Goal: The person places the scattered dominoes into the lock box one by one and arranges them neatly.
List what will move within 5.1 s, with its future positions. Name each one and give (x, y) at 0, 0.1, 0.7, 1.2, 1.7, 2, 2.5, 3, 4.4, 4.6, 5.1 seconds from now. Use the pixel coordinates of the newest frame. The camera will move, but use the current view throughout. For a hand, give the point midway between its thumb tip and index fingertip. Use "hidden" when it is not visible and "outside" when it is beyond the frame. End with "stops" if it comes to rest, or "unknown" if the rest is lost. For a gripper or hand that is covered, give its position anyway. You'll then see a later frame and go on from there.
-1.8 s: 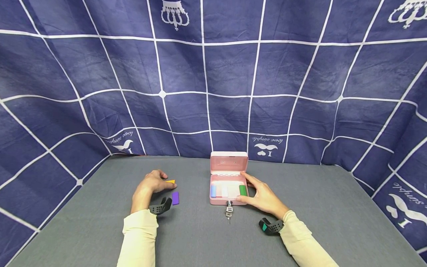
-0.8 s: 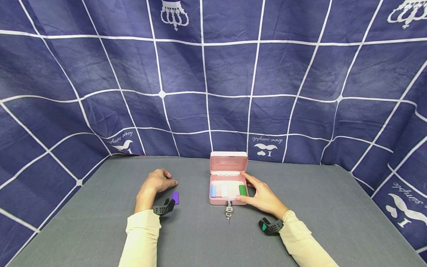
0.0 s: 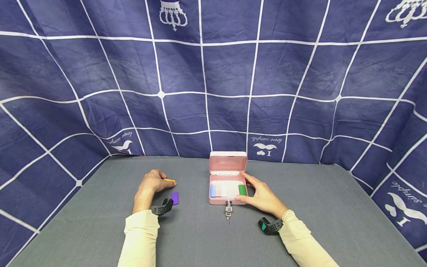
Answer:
yellow domino: (169, 180) (169, 180) (172, 178) (175, 171) (180, 169) (183, 166) (187, 165) (193, 166) (210, 171) (211, 172) (216, 175)
left hand: (165, 185) (165, 185) (169, 182) (171, 173) (176, 171) (180, 168) (184, 168) (191, 169) (207, 175) (209, 176) (214, 178)

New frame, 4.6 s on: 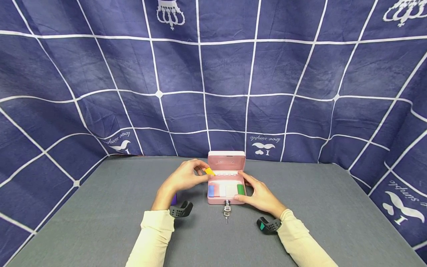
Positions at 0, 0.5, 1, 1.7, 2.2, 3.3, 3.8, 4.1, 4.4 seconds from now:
yellow domino: (209, 172) (214, 174) (220, 176) (229, 179) (234, 182) (235, 188) stops
left hand: (207, 176) (213, 178) (218, 180) (227, 182) (232, 186) (233, 191) stops

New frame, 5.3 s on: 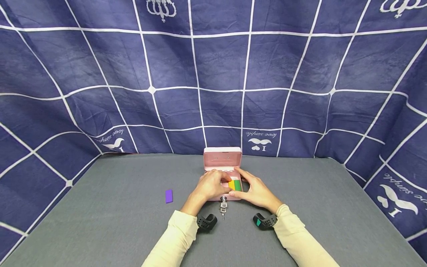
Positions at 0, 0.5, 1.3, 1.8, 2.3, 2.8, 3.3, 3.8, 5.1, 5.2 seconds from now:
left hand: (229, 188) (230, 188) (230, 185) (229, 181) (225, 178) (217, 176) (207, 176) (198, 176) (180, 178) (179, 179)

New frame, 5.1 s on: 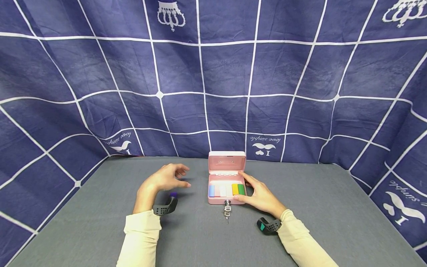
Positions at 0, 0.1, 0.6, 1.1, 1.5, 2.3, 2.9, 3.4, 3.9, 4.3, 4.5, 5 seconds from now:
purple domino: (173, 196) (173, 196) (173, 196) (173, 196) (173, 196) (174, 196) (175, 197) (175, 193) (177, 189) (178, 186) (179, 186) (181, 184)
left hand: (185, 180) (185, 181) (182, 187) (179, 191) (178, 194) (178, 196) (176, 200) (177, 197) (177, 196) (178, 194) (178, 193) (181, 190)

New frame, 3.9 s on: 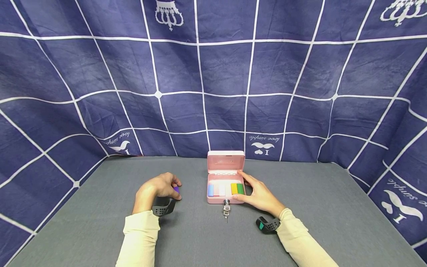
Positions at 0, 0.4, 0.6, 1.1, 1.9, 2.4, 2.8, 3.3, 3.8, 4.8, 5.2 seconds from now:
purple domino: (176, 189) (177, 186) (177, 185) (180, 184) (185, 180) (189, 176) (192, 173) (198, 170) (202, 170) (207, 172) (211, 172)
left hand: (176, 196) (177, 194) (177, 192) (179, 190) (185, 185) (190, 179) (195, 175) (200, 172) (203, 173) (207, 175) (212, 175)

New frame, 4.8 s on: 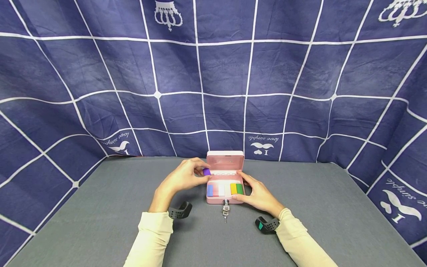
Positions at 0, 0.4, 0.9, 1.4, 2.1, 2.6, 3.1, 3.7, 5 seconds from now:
purple domino: (206, 172) (210, 172) (216, 175) (221, 178) (227, 183) (228, 187) stops
left hand: (207, 175) (211, 175) (216, 177) (222, 180) (227, 186) (229, 191) stops

